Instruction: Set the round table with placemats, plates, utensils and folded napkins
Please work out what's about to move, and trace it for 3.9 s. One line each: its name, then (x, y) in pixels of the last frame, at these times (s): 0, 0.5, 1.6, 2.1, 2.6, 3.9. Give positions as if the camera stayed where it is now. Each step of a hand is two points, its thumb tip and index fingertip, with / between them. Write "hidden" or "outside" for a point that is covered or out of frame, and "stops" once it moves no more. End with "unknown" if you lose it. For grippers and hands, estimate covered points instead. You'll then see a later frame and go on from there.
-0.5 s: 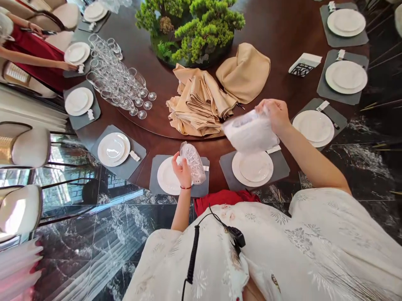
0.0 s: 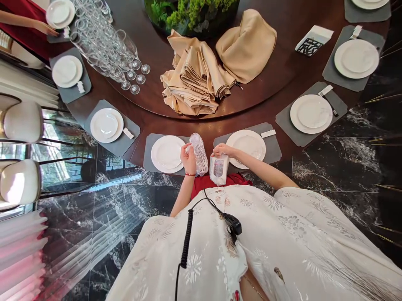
plastic bag of slim white packets: (199, 154) (205, 148) (206, 160) (205, 163) hidden (195, 180)
left hand: (192, 144)/(191, 145) (209, 145)/(207, 147) (219, 170)/(220, 172) (227, 172)/(214, 176) unknown
right hand: (211, 151)/(221, 152) (219, 136)/(219, 139) (222, 168)/(222, 172) (223, 173)/(235, 176) (236, 161)/(242, 171) (224, 165)/(227, 162)

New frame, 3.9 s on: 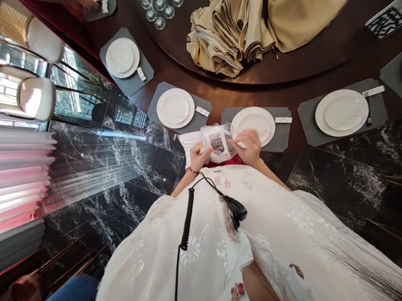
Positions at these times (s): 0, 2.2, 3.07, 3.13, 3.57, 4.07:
plastic bag of slim white packets: (190, 143) hidden (316, 120) (315, 120) (308, 125) (310, 133)
clear bag of wet wipe packets: (217, 143) hidden (340, 157) (344, 157) (368, 144) (369, 143)
printed wet wipe packet: hidden (271, 127) hidden hidden hidden (358, 119)
right hand: (223, 140)/(227, 139) (274, 132)/(277, 132) (313, 130)/(302, 137) (312, 131)/(302, 137) (313, 117)/(301, 118) (310, 122)/(302, 125)

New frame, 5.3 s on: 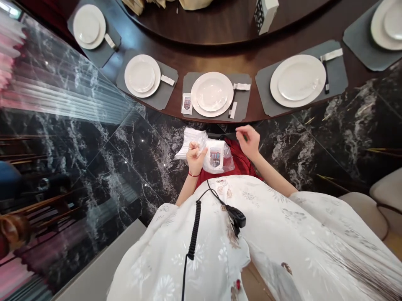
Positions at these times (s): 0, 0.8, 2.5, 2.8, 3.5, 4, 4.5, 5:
plastic bag of slim white packets: (192, 142) (213, 134) (245, 127) (259, 131) (255, 132) (260, 124) (273, 115) (276, 114)
clear bag of wet wipe packets: (217, 157) (229, 147) (273, 153) (283, 154) (288, 139) (294, 134) (302, 115) (303, 118)
printed wet wipe packet: hidden (252, 147) (265, 96) stops
slim white packet: hidden hidden hidden hidden (274, 101) (327, 75) stops
left hand: (207, 148)/(195, 159) (222, 139)/(209, 152) (284, 147)/(253, 152) (281, 143)/(256, 152) (285, 146)/(259, 158) (292, 130)/(266, 147) (304, 117)/(278, 134) (287, 114)/(272, 134)
right hand: (235, 132)/(231, 133) (236, 158)/(234, 149) (254, 124)/(252, 123) (264, 138)/(261, 138) (262, 114)/(262, 115) (287, 123)/(284, 128) (279, 135)/(280, 117) (332, 105)/(315, 98)

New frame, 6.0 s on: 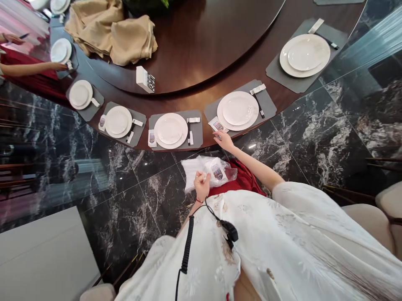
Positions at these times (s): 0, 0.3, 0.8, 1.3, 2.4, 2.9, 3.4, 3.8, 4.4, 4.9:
plastic bag of slim white packets: (192, 171) (214, 155) (232, 144) (228, 150) (242, 137) (241, 149) (240, 149) (246, 134) (267, 117) (277, 114)
clear bag of wet wipe packets: (218, 171) (243, 167) (267, 157) (256, 154) (263, 133) (266, 142) (265, 141) (290, 125) (315, 99) (305, 101)
printed wet wipe packet: hidden hidden hidden hidden hidden (251, 109) (255, 106) (294, 75) stops
slim white packet: hidden hidden hidden (246, 118) (265, 101) stops
left hand: (210, 172)/(203, 183) (236, 160)/(224, 170) (265, 152)/(244, 162) (243, 156)/(231, 170) (261, 136)/(252, 156) (255, 150)/(253, 169) (259, 145)/(253, 165) (286, 123)/(270, 143) (315, 102)/(294, 125) (303, 108)/(289, 133)
right hand: (215, 137)/(213, 133) (223, 152)/(223, 154) (239, 135)/(237, 137) (244, 124)/(243, 127) (263, 147)/(254, 138) (245, 125)/(241, 120) (243, 119)/(241, 113) (250, 128)/(251, 132) (265, 114)/(265, 116) (271, 87)/(272, 89)

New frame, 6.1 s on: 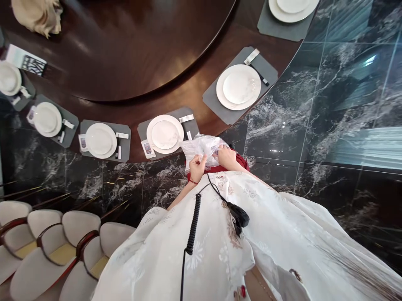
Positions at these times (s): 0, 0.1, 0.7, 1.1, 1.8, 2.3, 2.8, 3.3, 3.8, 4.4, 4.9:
plastic bag of slim white packets: (191, 150) (187, 151) (182, 155) (178, 172) (171, 163) (172, 160) (167, 168) (170, 177) (166, 169) (164, 177) (160, 184)
clear bag of wet wipe packets: (212, 150) (208, 149) (205, 160) (202, 171) (201, 168) (196, 165) (189, 165) (192, 174) (191, 172) (183, 175) (181, 182)
printed wet wipe packet: hidden hidden (227, 132) (205, 139) (95, 242) stops
slim white packet: hidden hidden hidden hidden hidden hidden (196, 128) (200, 136) (110, 232) stops
left hand: (209, 154)/(199, 166) (205, 155)/(197, 166) (191, 161)/(183, 173) (196, 179)/(186, 191) (194, 170)/(188, 178) (194, 168)/(188, 176) (170, 174)/(173, 182) (177, 185)/(177, 193) (179, 175)/(177, 183) (170, 181)/(170, 189) (168, 192)/(171, 199)
right hand: (214, 154)/(219, 149) (211, 154)/(213, 148) (221, 139)/(215, 127) (207, 145)/(207, 138) (184, 159)/(186, 159) (178, 153)/(183, 154) (209, 121)/(211, 124) (209, 135)/(208, 132) (202, 155)/(203, 154) (192, 180)/(185, 162) (191, 168)/(184, 162)

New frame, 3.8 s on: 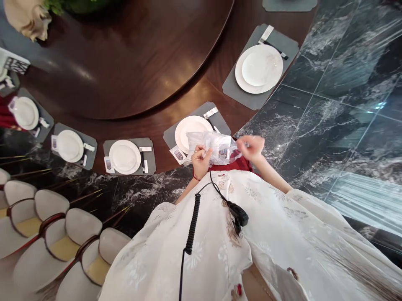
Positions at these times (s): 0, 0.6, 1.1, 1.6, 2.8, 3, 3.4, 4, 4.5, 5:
plastic bag of slim white packets: (197, 143) (191, 152) (186, 158) (191, 164) (188, 165) (184, 166) (180, 169) (174, 183) (170, 194) (154, 209)
clear bag of wet wipe packets: (222, 150) (212, 153) (209, 159) (216, 161) (209, 175) (205, 175) (201, 178) (193, 179) (188, 188) (171, 197)
printed wet wipe packet: hidden hidden (217, 144) (216, 127) (138, 190) stops
left hand: (212, 149)/(202, 161) (200, 156)/(193, 167) (195, 167)/(192, 179) (212, 173)/(203, 182) (203, 182)/(198, 187) (199, 181)/(195, 186) (193, 181)/(189, 186) (188, 190)/(187, 195) (182, 199)/(184, 205) (163, 210)/(168, 212)
right hand: (231, 137)/(229, 139) (215, 163)/(209, 144) (224, 145)/(212, 142) (220, 132)/(222, 124) (201, 161)/(202, 161) (200, 158)/(201, 162) (195, 158)/(197, 161) (205, 139)/(207, 139) (202, 148)/(202, 143) (175, 198)/(180, 193)

